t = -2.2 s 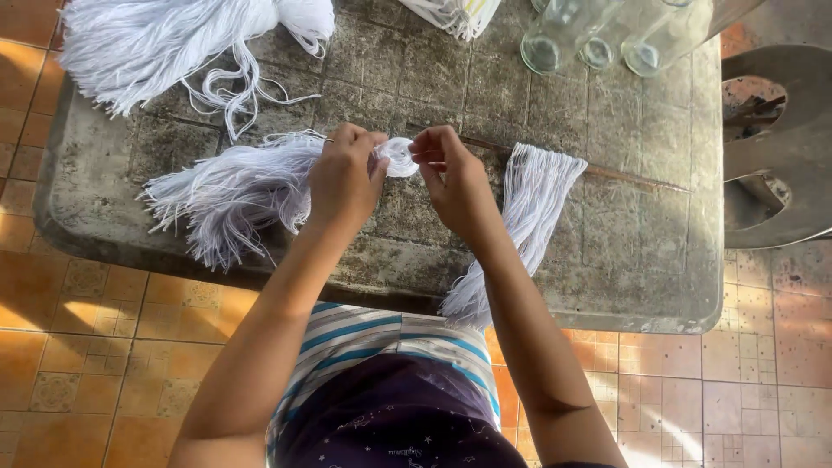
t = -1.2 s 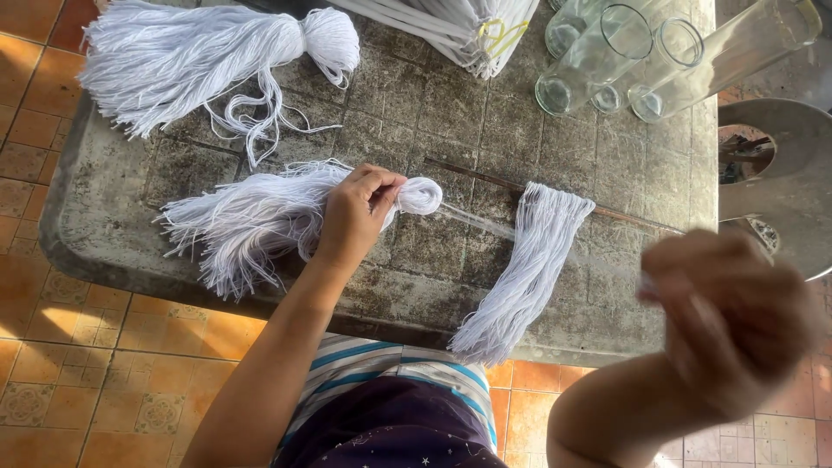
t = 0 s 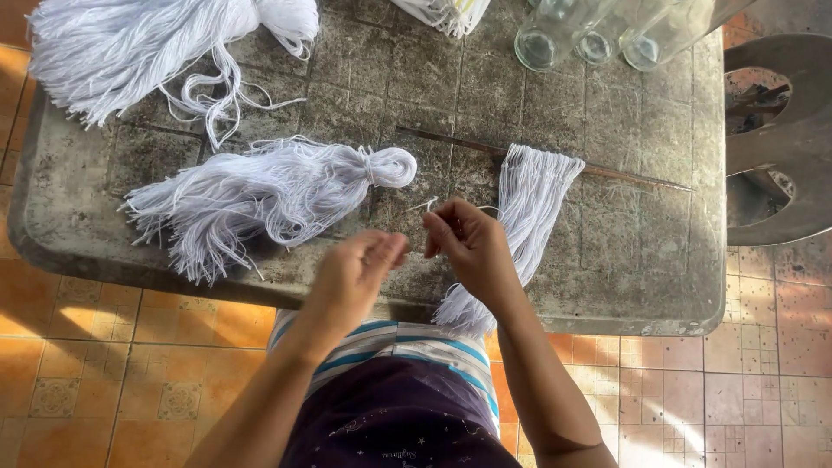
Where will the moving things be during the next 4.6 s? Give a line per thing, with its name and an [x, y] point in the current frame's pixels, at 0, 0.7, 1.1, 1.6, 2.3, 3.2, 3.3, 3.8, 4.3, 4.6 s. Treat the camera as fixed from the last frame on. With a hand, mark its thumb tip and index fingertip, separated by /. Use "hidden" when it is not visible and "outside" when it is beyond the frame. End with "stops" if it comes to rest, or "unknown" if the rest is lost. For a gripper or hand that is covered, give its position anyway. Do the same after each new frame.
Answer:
white string strand: [426, 221] [420, 237] [413, 241] [416, 242] [425, 245] [423, 249] [423, 249] [418, 257] [412, 260] [429, 261]
left hand: [396, 240]/[401, 243] [418, 248]/[419, 245] [415, 253]/[415, 255] [418, 244]/[404, 242] [414, 243]/[415, 240] [406, 250]/[407, 252] [405, 250]/[406, 253] [407, 251]/[405, 254] [421, 268]/[418, 227] [429, 265]/[430, 254]
right hand: [425, 223]/[424, 237] [418, 238]/[407, 229] [412, 240]/[406, 239] [416, 248]/[414, 245] [422, 250]/[410, 257] [437, 241]/[423, 242] [436, 241]/[425, 243] [428, 247]/[416, 244] [420, 246]/[415, 238] [426, 246]/[422, 234]

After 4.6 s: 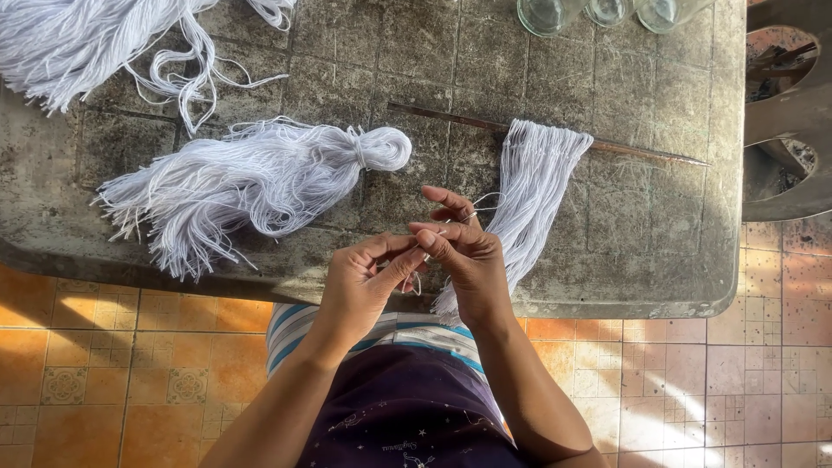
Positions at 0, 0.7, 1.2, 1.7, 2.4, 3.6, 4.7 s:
white string strand: [424, 250] [415, 243] [414, 236] [448, 232] [375, 217] [414, 230] [404, 241]
left hand: [424, 254]/[425, 241] [421, 248]/[420, 247] [418, 247]/[418, 244] [359, 246]/[369, 244] [369, 247]/[372, 244] [399, 229]/[397, 224] [384, 228]/[392, 232]
right hand: [420, 234]/[415, 220] [423, 232]/[411, 220] [414, 238]/[403, 221] [612, 180]/[596, 180] [380, 209]/[378, 200] [417, 234]/[425, 232] [433, 219]/[414, 229]

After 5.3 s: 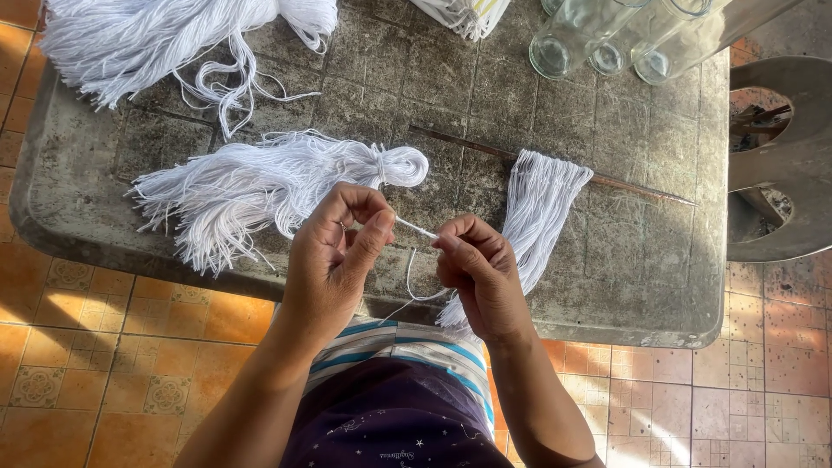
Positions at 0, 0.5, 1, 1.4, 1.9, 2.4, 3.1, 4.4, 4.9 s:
white string strand: [419, 234] [418, 248] [426, 247] [429, 275] [454, 151] [491, 158] [556, 170] [431, 248] [448, 231]
white string strand: hidden hidden hidden hidden hidden [442, 153] [443, 193] [400, 256] [406, 265]
left hand: [388, 220]/[390, 225] [406, 228]/[410, 233] [420, 225]/[416, 231] [435, 255]/[442, 270] [366, 155]/[370, 142] [381, 166]/[380, 162] [368, 210]/[393, 190] [396, 227]/[406, 237] [403, 263]/[402, 270]
right hand: [446, 236]/[435, 240] [426, 233]/[429, 232] [442, 229]/[447, 246] [479, 210]/[435, 217] [413, 174]/[425, 168] [498, 156]/[488, 159] [527, 170]/[534, 169] [395, 265]/[395, 259] [420, 238]/[414, 241]

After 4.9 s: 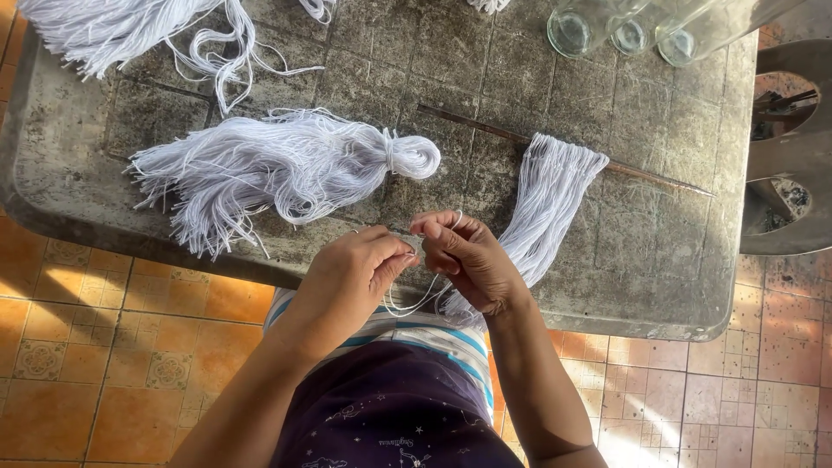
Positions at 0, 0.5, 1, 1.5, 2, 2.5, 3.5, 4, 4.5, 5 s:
white string strand: [458, 218] [470, 245] [459, 229] [455, 250] [456, 238] [485, 223] [455, 240] [459, 226] [491, 244] [478, 251]
white string strand: [413, 254] [407, 269] [415, 255] [401, 265] [415, 256] [425, 242] [419, 259] [423, 257] [450, 213] [417, 207]
left hand: [411, 252]/[409, 259] [398, 237]/[397, 242] [410, 258]/[407, 264] [396, 251]/[393, 256] [404, 265]/[398, 273] [395, 266]/[391, 274] [424, 273]/[414, 185] [419, 278]/[416, 197] [343, 243]/[345, 201] [296, 175]/[290, 161]
right hand: [428, 225]/[421, 228] [431, 242]/[427, 266] [430, 229]/[423, 232] [431, 242]/[421, 266] [426, 238]/[417, 237] [455, 216]/[440, 206] [428, 259]/[410, 253] [443, 237]/[438, 241] [614, 187]/[618, 187] [503, 222]/[501, 223]

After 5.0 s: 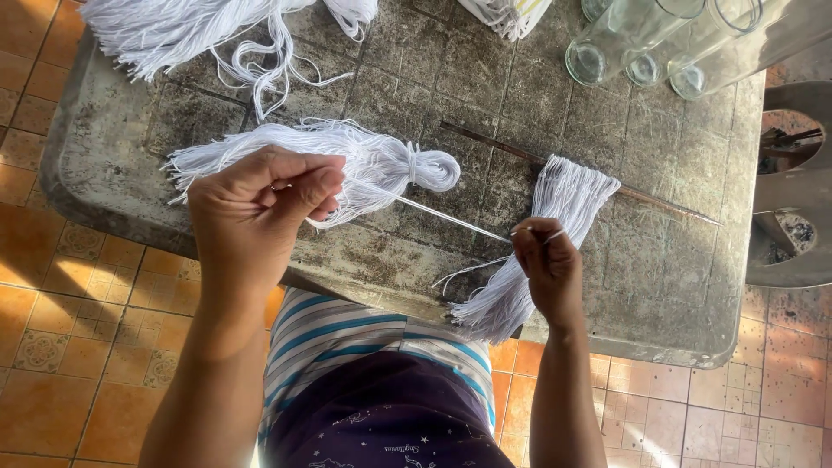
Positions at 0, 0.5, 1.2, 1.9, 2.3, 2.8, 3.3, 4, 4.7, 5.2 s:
white string strand: [494, 263] [495, 197] [509, 234] [520, 225] [510, 226] [485, 219] [476, 224] [479, 233] [465, 234] [482, 231]
white string strand: [442, 216] [447, 231] [426, 284] [470, 241] [468, 236] [455, 232] [445, 240] [433, 238] [428, 237] [451, 224]
left hand: [338, 178]/[334, 164] [432, 214]/[436, 202] [457, 263]/[457, 243] [461, 234]/[457, 232] [463, 247]/[469, 220] [453, 239]/[449, 238] [439, 230]/[435, 230] [412, 212]/[401, 210] [421, 209]/[419, 201] [443, 226]/[437, 223]
right hand: [520, 236]/[518, 237] [432, 224]/[442, 217] [460, 269]/[458, 247] [469, 250]/[475, 242] [481, 240]/[473, 241] [464, 227]/[462, 236] [453, 228]/[449, 232] [447, 236]/[441, 247] [420, 257]/[416, 237] [458, 218]/[432, 204]

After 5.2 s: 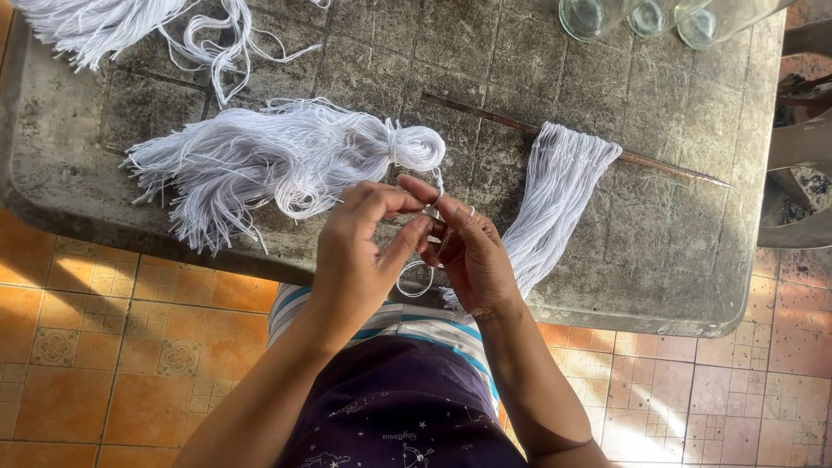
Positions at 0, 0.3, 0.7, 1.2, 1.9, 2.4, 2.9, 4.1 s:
white string strand: [468, 216] [480, 220] [482, 217] [471, 231] [478, 225] [480, 219] [482, 225] [491, 255]
white string strand: [433, 211] [438, 210] [430, 212] [434, 202] [425, 216] [428, 219] [423, 218] [427, 244]
left hand: [423, 215]/[417, 212] [431, 219]/[428, 224] [408, 221]/[413, 226] [419, 205]/[424, 203] [416, 219]/[412, 218] [417, 228]/[415, 229] [409, 222]/[402, 206] [423, 219]/[422, 210]
right hand: [441, 204]/[413, 189] [439, 207]/[419, 195] [442, 208]/[423, 201] [427, 218]/[421, 196] [426, 213]/[422, 212] [429, 224]/[430, 229] [433, 222]/[436, 230] [428, 243]/[434, 225]

